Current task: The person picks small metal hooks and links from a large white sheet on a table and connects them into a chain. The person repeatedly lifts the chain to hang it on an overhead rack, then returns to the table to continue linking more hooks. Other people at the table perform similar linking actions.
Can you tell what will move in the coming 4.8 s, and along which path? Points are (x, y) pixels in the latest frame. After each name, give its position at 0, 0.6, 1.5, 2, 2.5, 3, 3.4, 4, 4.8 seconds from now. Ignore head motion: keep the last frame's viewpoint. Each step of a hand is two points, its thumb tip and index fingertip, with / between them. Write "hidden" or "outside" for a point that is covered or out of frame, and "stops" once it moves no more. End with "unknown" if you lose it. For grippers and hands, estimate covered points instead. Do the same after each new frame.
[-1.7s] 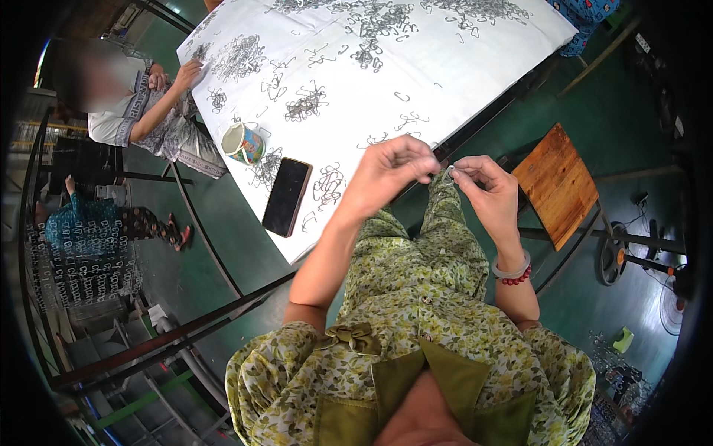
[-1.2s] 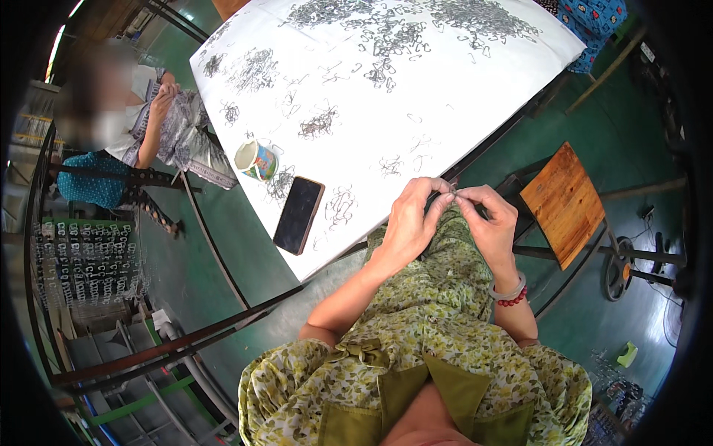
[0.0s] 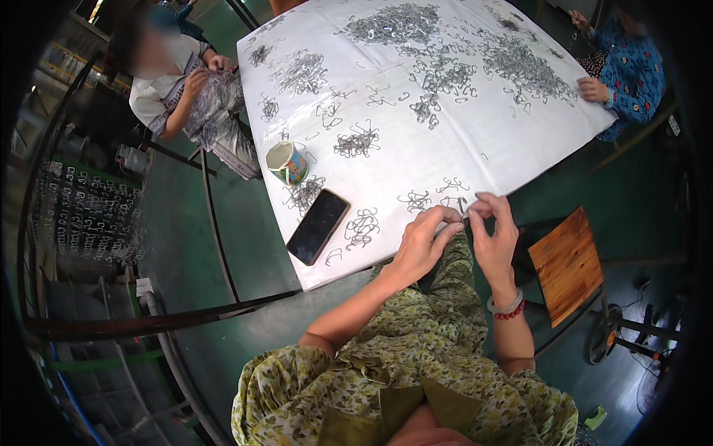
chain of linked metal hooks: (462, 224) (475, 222) (482, 237) (480, 241) (471, 243) (458, 233) (456, 239) (458, 244) (460, 248)
flat C-shaped metal hook: (462, 205) (482, 212) hidden hidden hidden hidden hidden hidden hidden
flat C-shaped metal hook: hidden hidden hidden hidden hidden (436, 118) (444, 129) (449, 146) (462, 169)
thin wire link: hidden (350, 130) (482, 226) (479, 236) hidden hidden hidden hidden hidden
left hand: (458, 227)/(454, 219) (345, 131)/(347, 130) (474, 229)/(472, 221) (473, 242)/(471, 232) (462, 242)/(460, 237) (450, 237)/(448, 232) (452, 241)/(451, 235) (454, 243)/(452, 236) (458, 244)/(456, 237)
right hand: (472, 211)/(475, 197) (486, 223)/(495, 212) (479, 241)/(494, 234) (479, 247)/(493, 241) (483, 179)/(480, 170) (438, 123)/(439, 121) (449, 130)/(448, 125) (454, 152)/(453, 149) (469, 180)/(468, 181)

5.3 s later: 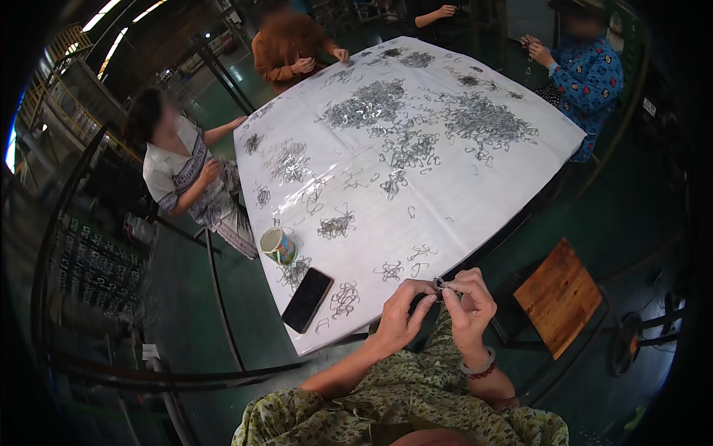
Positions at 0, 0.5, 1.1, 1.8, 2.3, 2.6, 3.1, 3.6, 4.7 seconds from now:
chain of linked metal hooks: (436, 293) (432, 301) (450, 302) (444, 306) (436, 303) (424, 309) (439, 306) (445, 293) (438, 304)
flat C-shaped metal hook: (439, 282) (448, 289) (459, 288) (447, 294) hidden hidden hidden hidden hidden
flat C-shaped metal hook: (411, 212) (411, 212) (411, 212) (411, 212) (411, 212) (413, 213) (422, 222) (446, 284) (452, 289)
thin wire link: hidden hidden (341, 197) (439, 300) hidden hidden hidden hidden hidden
left hand: (432, 297)/(430, 290) (344, 243)/(343, 239) (343, 201)/(338, 199) (435, 305)/(432, 300) (430, 301)/(427, 297) (417, 310)/(416, 305) (434, 309)/(433, 301) (441, 298)/(437, 290) (344, 223)/(343, 222)
right hand: (444, 291)/(446, 287) (448, 302)/(449, 298) (459, 300)/(461, 298) (448, 308)/(448, 308) (454, 269)/(449, 262) (423, 210)/(414, 210) (429, 230)/(429, 229) (452, 290)/(454, 287) (454, 292)/(455, 293)

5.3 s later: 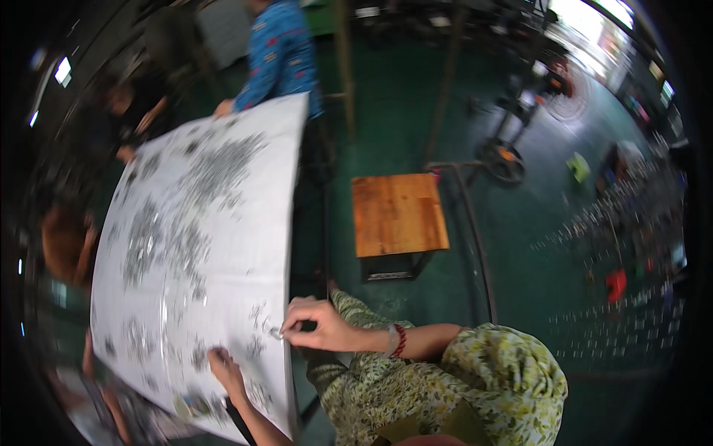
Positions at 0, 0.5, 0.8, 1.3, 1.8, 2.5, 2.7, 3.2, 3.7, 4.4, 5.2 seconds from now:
chain of linked metal hooks: (278, 333) (273, 332) (297, 326) (288, 332) (309, 353) (313, 360) (313, 363) (317, 369) (303, 351) (288, 344) (294, 342)
flat C-shaped metal hook: (275, 331) (269, 328) (290, 325) hidden hidden hidden hidden hidden hidden hidden hidden
flat C-shaped metal hook: hidden hidden hidden hidden hidden hidden hidden (241, 298) (259, 316) (274, 347) (291, 342)
thin wire link: (211, 353) (261, 327) (287, 329) hidden hidden hidden hidden hidden hidden hidden hidden
loose bunch of metal hooks: (189, 245) (189, 245) (189, 245) (189, 245) (193, 244) (211, 289) stops
left hand: (223, 351)/(223, 351) (259, 336)/(258, 331) (286, 335)/(279, 331) (286, 338)/(279, 335) (313, 355)/(304, 352) (318, 360)/(306, 361) (318, 365)/(306, 366) (319, 370)/(310, 371) (303, 355)/(296, 353) (294, 351)/(279, 345) (208, 342)/(207, 340)
right hand: (288, 334)/(287, 331) (284, 335)/(285, 329) (305, 326)/(303, 323) (296, 300)/(282, 292) (195, 247)/(188, 232) (234, 305)/(216, 296) (230, 291)/(217, 282) (244, 296)/(245, 294) (261, 309)/(253, 309) (276, 339)/(267, 336) (294, 337)/(287, 332)

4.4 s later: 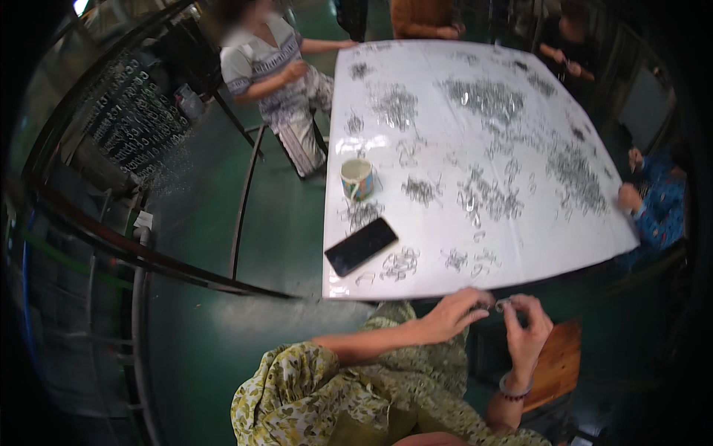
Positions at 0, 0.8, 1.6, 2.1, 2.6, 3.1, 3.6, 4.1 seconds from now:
flat C-shaped metal hook: (479, 236) (479, 236) (479, 236) (479, 236) (500, 270) (497, 294) (498, 298) hidden
thin wire link: hidden (438, 180) (492, 308) hidden hidden hidden hidden hidden
thin wire link: hidden hidden hidden hidden hidden hidden (423, 194) (450, 216)
left hand: (483, 315)/(487, 299) (437, 198)/(437, 195) (487, 311)/(488, 304) (483, 310)/(484, 307) (486, 295)/(486, 292) (480, 299)/(482, 287) (418, 203)/(420, 202) (452, 216)/(450, 213)
right hand: (508, 305)/(515, 299) (497, 314)/(501, 307) (491, 317)/(499, 309) (484, 236)/(483, 231) (502, 276)/(500, 260) (503, 296)/(507, 289) (496, 303)/(497, 294) (501, 299)/(501, 297)

